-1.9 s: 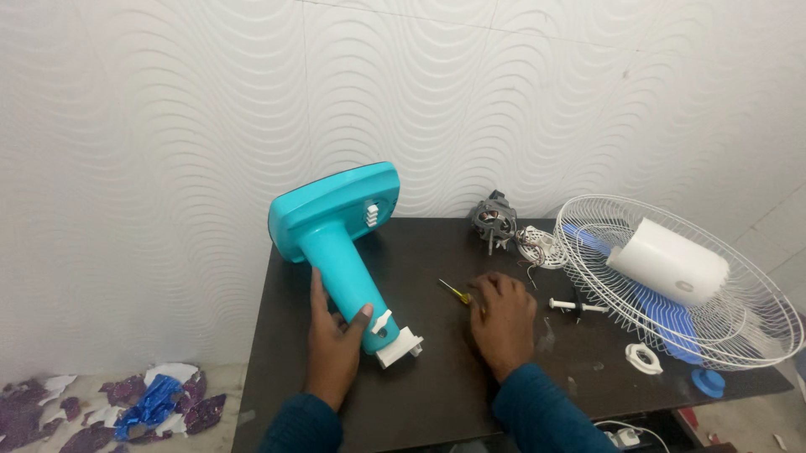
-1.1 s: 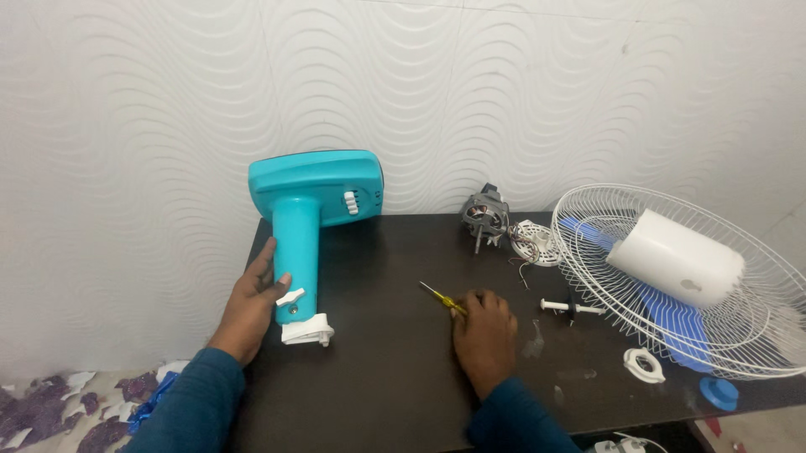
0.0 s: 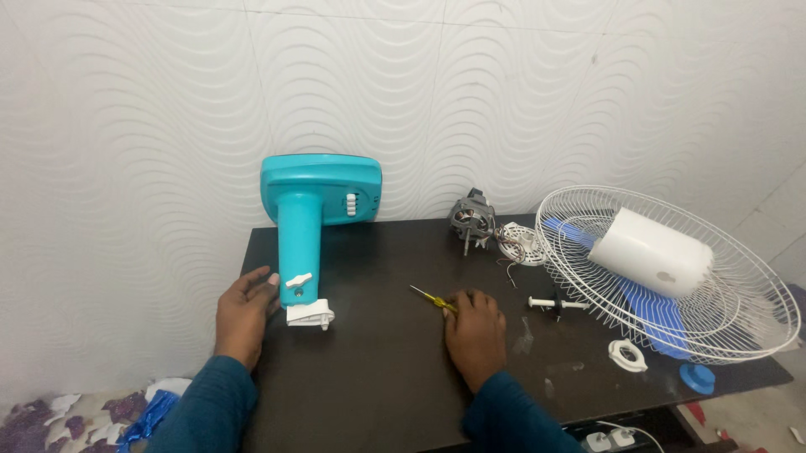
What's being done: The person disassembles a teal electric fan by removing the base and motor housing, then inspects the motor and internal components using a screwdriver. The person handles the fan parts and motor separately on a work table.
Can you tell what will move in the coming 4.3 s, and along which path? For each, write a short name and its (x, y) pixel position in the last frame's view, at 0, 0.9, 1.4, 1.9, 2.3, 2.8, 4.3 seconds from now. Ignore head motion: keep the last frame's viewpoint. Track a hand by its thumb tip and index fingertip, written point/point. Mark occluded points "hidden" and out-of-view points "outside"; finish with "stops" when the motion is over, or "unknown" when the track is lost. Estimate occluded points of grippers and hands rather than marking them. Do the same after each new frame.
grey fan motor with wires: (472, 218) (472, 218) (472, 218) (472, 218) (473, 218) (468, 226) (373, 288)
left hand: (276, 276)/(269, 269) (406, 348)/(407, 301) (388, 332)/(389, 316) (384, 326)/(389, 318) (382, 320)/(390, 315) (382, 319)/(386, 317) (375, 325)/(360, 296)
right hand: (446, 311)/(455, 297) (448, 307)/(451, 303) (463, 295)/(467, 290) (484, 242)/(484, 245) (481, 237)/(476, 241) (468, 249)/(465, 246) (396, 331)/(386, 323)

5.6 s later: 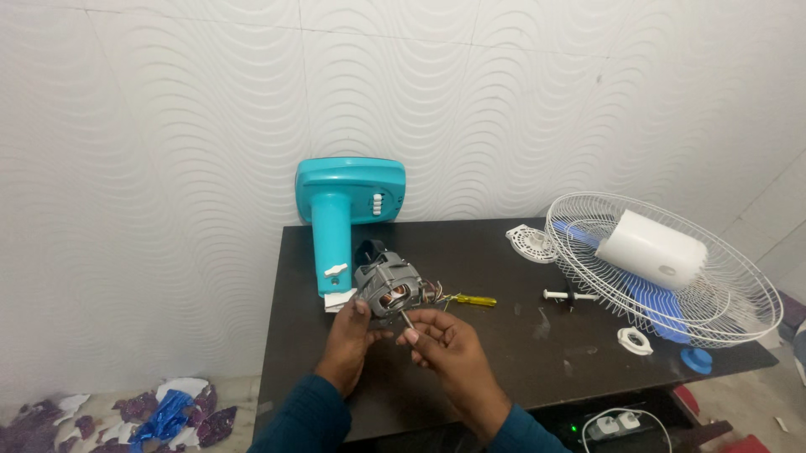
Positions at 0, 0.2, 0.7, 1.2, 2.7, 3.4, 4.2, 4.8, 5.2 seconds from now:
grey fan motor with wires: (387, 282) (394, 282) (375, 304) (390, 315) (397, 319) (398, 320) (394, 316) (392, 314) (387, 316)
left hand: (360, 295)/(387, 291) (364, 296)/(388, 298) (359, 297)/(382, 296) (386, 314)/(389, 299) (393, 317)/(385, 306) (393, 318)/(384, 308) (390, 316)/(392, 307) (391, 315)/(390, 304) (383, 319)/(385, 302)
right hand: (410, 332)/(403, 318) (413, 330)/(409, 315) (415, 333)/(416, 318) (427, 318)/(430, 310) (475, 304)/(482, 289) (498, 284)/(503, 283) (419, 261)/(403, 249) (459, 297)/(463, 275) (475, 306)/(479, 296)

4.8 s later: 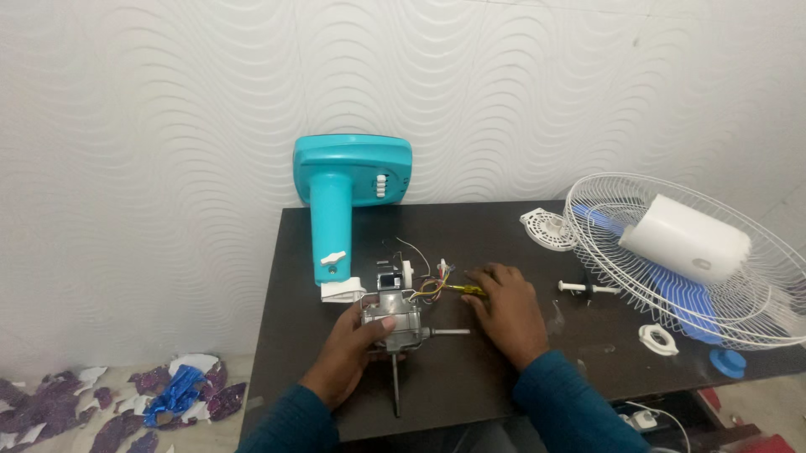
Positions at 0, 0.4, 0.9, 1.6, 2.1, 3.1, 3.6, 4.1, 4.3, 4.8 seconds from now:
yellow-handled screwdriver: (463, 288) (484, 299) (494, 293) (507, 297) (499, 299) (495, 315) (490, 310) stops
grey fan motor with wires: (392, 315) (385, 317) (385, 309) (430, 313) (438, 313) (421, 317) (414, 311) (421, 314) stops
left hand: (390, 317)/(392, 301) (380, 321)/(386, 300) (397, 337)/(374, 289) (415, 330)/(433, 288) (401, 327)/(438, 291) (409, 358)/(406, 294) (402, 349)/(409, 299) (404, 352)/(415, 309) stops
right hand: (467, 297)/(471, 272) (484, 305)/(489, 294) (494, 298)/(492, 292) (485, 299)/(480, 292) (479, 301)/(478, 295) (494, 321)/(500, 302) (491, 326)/(485, 306) (482, 318)/(487, 299) (478, 321)/(486, 304) (480, 327)/(487, 309)

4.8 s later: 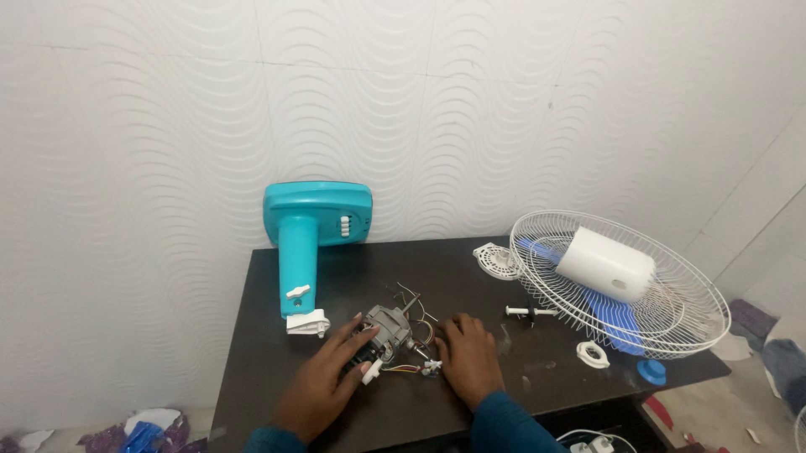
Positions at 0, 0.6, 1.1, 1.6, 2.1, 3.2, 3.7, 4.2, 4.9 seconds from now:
yellow-handled screwdriver: (441, 326) (442, 325) (446, 326) (448, 324) (451, 325) (458, 330) stops
left hand: (366, 364)/(377, 324) (361, 366)/(362, 326) (361, 362)/(355, 335) (365, 371)/(356, 339) (370, 375)/(357, 337) (377, 378)/(354, 343) stops
right hand: (439, 342)/(445, 325) (445, 340)/(448, 323) (445, 339)/(450, 322) (451, 340)/(458, 322) (454, 339)/(462, 320) (498, 326)/(508, 308) (490, 327)/(492, 313) (527, 324)/(548, 304) (525, 328)/(530, 303)

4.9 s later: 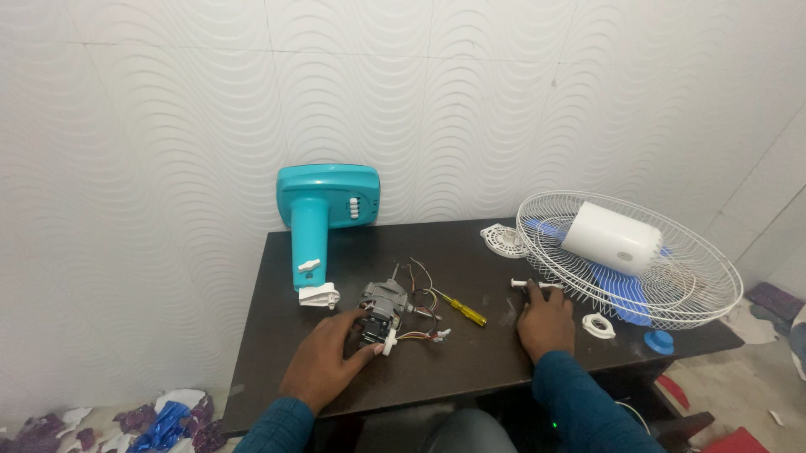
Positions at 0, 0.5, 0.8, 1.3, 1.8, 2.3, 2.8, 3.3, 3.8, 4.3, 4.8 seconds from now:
white plastic pin with black piece: (536, 284) (536, 284) (536, 285) (521, 280) (511, 286) stops
right hand: (526, 305)/(531, 282) (528, 305)/(535, 282) (528, 303)/(534, 279) (524, 311)/(521, 273) (545, 296)/(550, 279) (542, 304)/(546, 293) (540, 304)/(541, 299) (538, 306)/(542, 303) (535, 301)/(536, 297) (418, 330)/(415, 322) (408, 321)/(408, 315)

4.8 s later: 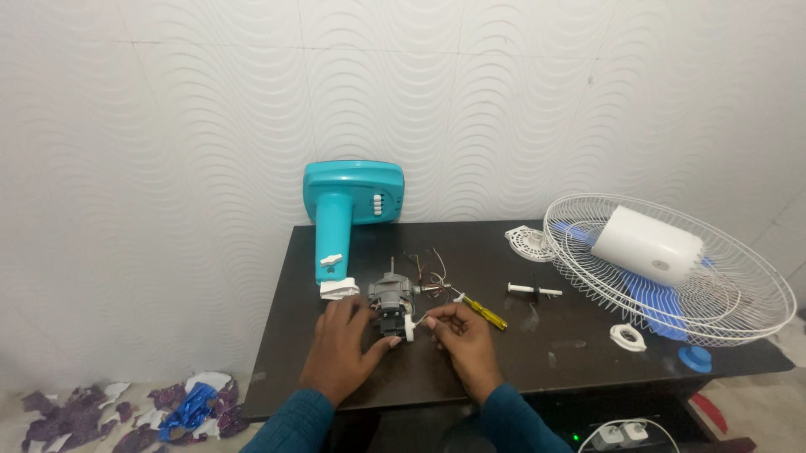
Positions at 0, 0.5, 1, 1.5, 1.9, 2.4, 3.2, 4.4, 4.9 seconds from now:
grey fan motor with wires: (390, 297) (405, 305) (405, 304) (404, 303) (388, 298) stops
left hand: (396, 341)/(372, 316) (400, 342)/(406, 306) (399, 352)/(391, 310) (398, 351)/(390, 308) (401, 351)/(402, 300) (401, 350)/(409, 301) (400, 352)/(406, 308) stops

